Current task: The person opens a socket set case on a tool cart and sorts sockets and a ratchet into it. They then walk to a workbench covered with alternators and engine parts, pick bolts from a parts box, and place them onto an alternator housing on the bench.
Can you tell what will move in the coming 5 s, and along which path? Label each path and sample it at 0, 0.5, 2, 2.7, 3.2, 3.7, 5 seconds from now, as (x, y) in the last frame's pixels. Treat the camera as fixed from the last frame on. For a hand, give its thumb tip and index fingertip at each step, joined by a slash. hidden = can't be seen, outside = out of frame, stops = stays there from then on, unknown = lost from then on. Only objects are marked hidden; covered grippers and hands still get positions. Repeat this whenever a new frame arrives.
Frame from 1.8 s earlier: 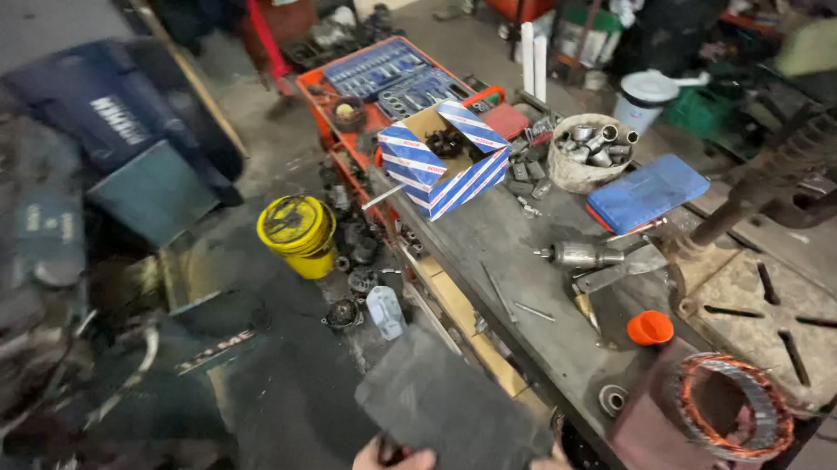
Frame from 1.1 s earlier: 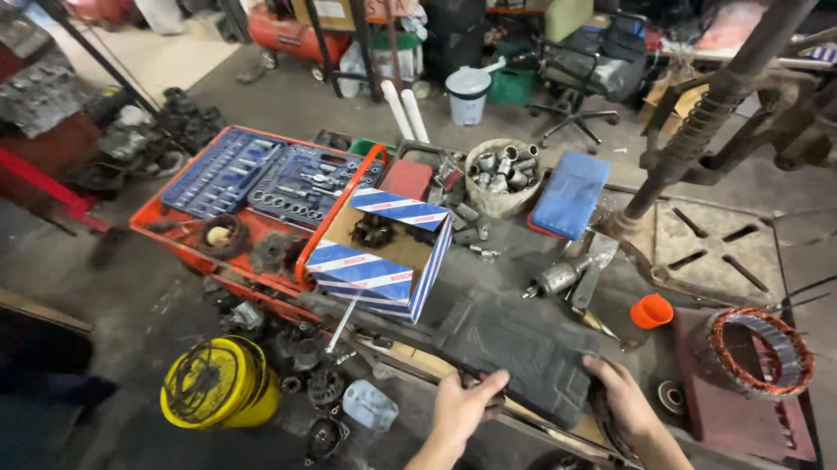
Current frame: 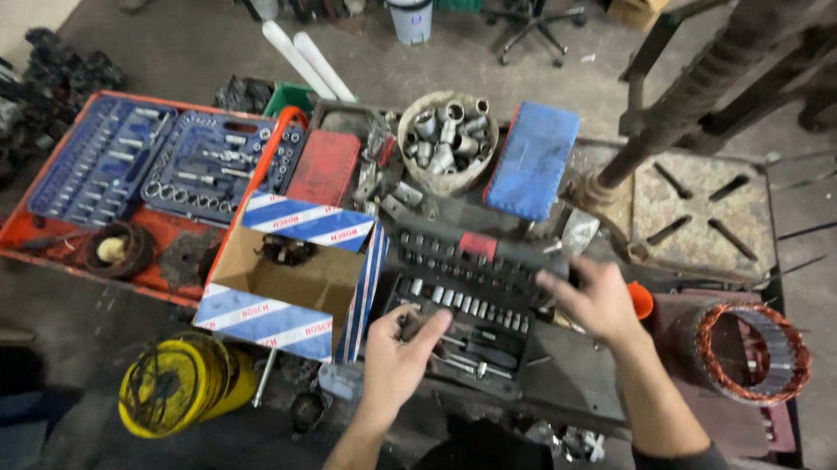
black socket set case: (464, 307) (472, 291) stops
dark metal bolt: (408, 325) (408, 406) (443, 383) (434, 388) (431, 393) (438, 392) (466, 391)
chrome bit socket: hidden (538, 284) hidden (478, 365) (478, 384) (483, 391) (487, 387)
left hand: (445, 321)/(423, 347) (436, 399)/(408, 420) (463, 378)/(455, 384) (481, 397)/(457, 398) (466, 396)/(447, 413) (470, 397)/(456, 409) (467, 399)/(465, 383)
right hand: (538, 294)/(550, 284) (559, 250)/(560, 248) (514, 287)/(521, 280) (487, 347)/(476, 350) (493, 362)/(479, 364) (488, 367)/(483, 373) (499, 403)/(495, 378)

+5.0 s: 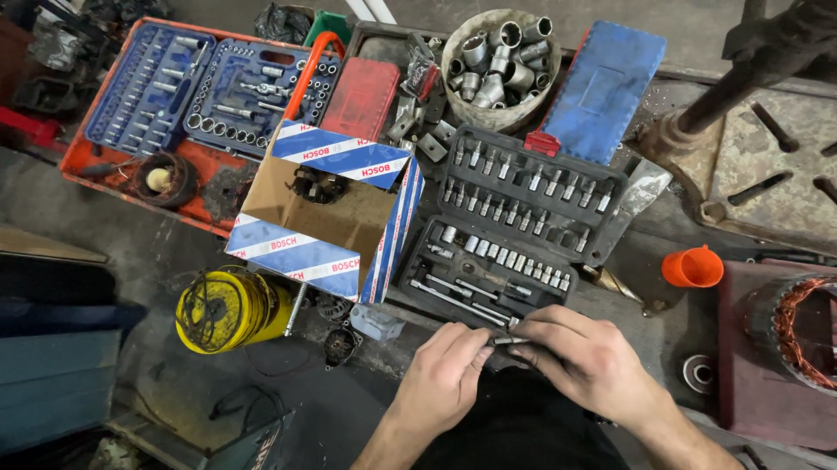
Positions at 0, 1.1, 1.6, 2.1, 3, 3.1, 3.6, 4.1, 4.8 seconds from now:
left hand: (488, 350)/(489, 334) (479, 332)/(476, 309) (477, 332)/(477, 305) (477, 341)/(474, 303) (479, 350)/(476, 305) (479, 349)/(476, 305) (481, 346)/(477, 306) (487, 347)/(480, 305) (488, 346)/(480, 304)
right hand: (522, 357)/(521, 332) (549, 232)/(568, 226) (548, 228)/(569, 224) (543, 235)/(576, 230) (543, 237)/(570, 232) (544, 237)/(570, 233) (550, 246)/(577, 243) (571, 299)/(576, 286) (579, 312)/(571, 286)

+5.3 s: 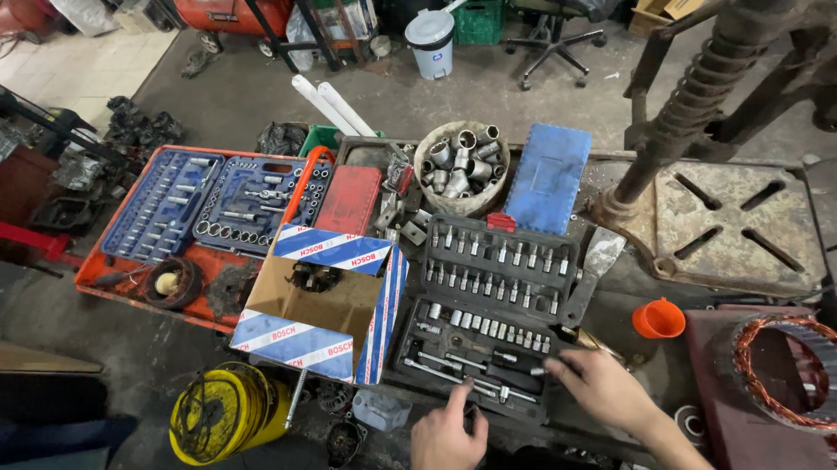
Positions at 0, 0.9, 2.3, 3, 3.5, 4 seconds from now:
dark metal bolt: hidden hidden (481, 465) (468, 453) (481, 450) (480, 453)
left hand: (482, 415)/(470, 377) (485, 412)/(472, 375) (488, 468)/(494, 469) (468, 451)/(475, 457) (492, 454)/(491, 449) (502, 468)/(489, 459)
right hand: (549, 367)/(561, 369) (561, 363)/(565, 359) (514, 426)/(511, 406) (525, 299)/(545, 305) (536, 324)/(536, 303) (533, 330)/(539, 292)

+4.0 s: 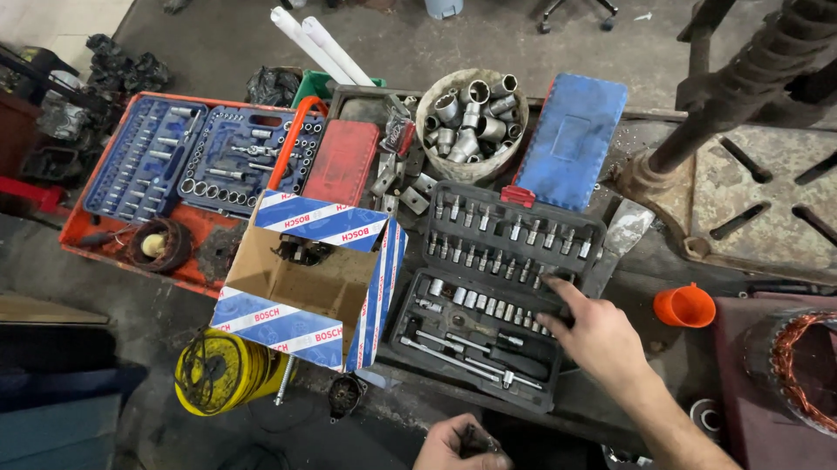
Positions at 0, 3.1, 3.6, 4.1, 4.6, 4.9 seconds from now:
dark metal bolt: (476, 440) hidden hidden (410, 395) (412, 421) (417, 440)
chrome bit socket: (433, 243) hidden hidden (449, 348) (437, 403) (436, 420)
right hand: (540, 318)/(548, 276) (430, 251)/(450, 230) (427, 267)/(434, 252) (448, 363)/(440, 338) (458, 411)/(433, 377) (478, 432)/(425, 392)

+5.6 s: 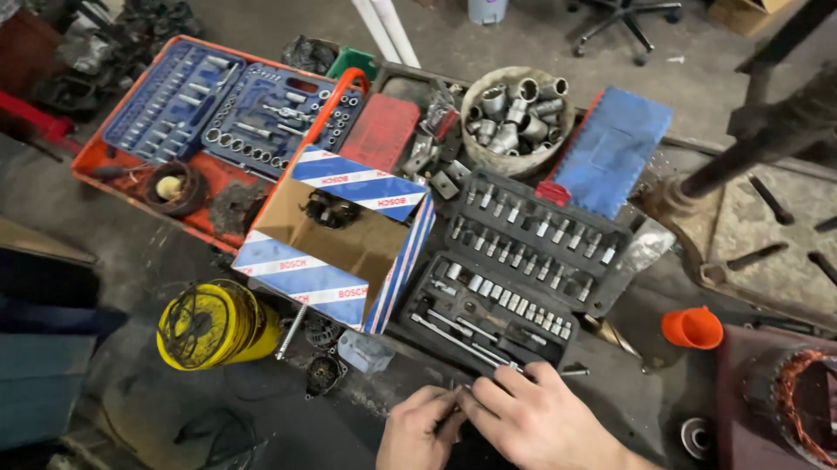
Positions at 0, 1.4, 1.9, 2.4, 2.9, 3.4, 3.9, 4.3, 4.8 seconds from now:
dark metal bolt: (445, 415) (462, 362) (461, 362) (447, 374) (471, 414) (475, 434) (478, 437) (474, 401) (476, 387)
chrome bit socket: (462, 389) hidden hidden hidden (493, 408) (497, 428) (498, 429) (491, 391) (488, 402)
left hand: (466, 415)/(465, 395) (465, 366)/(457, 360) (464, 365)/(455, 361) (461, 369)/(456, 361) (495, 414)/(492, 403) (502, 437)/(500, 426) (506, 439)/(503, 427) (498, 397)/(493, 383) (477, 386)/(489, 385)
right hand: (493, 427)/(467, 385) (522, 222)/(543, 216) (517, 230)/(551, 185) (524, 258)/(560, 197) (526, 346)/(534, 342) (561, 352)/(556, 350) (571, 305)/(578, 287) (568, 290)/(588, 280) (569, 289)/(635, 261)

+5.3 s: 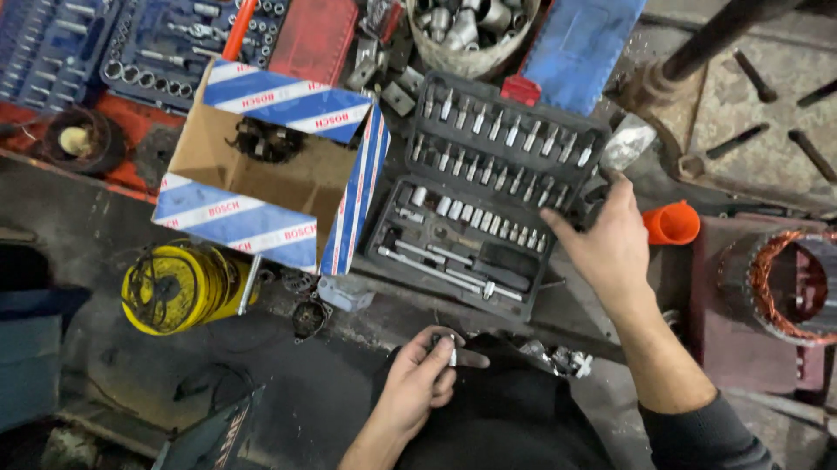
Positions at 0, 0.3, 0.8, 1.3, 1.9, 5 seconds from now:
dark metal bolt: (437, 342) (408, 396) (406, 460) outside outside hidden
chrome bit socket: (452, 355) (416, 381) outside outside outside hidden
left hand: (448, 345)/(457, 346) (413, 372)/(421, 376) outside/(421, 457) outside outside unknown
right hand: (547, 216)/(619, 167) (558, 295)/(583, 277) outside outside outside unknown

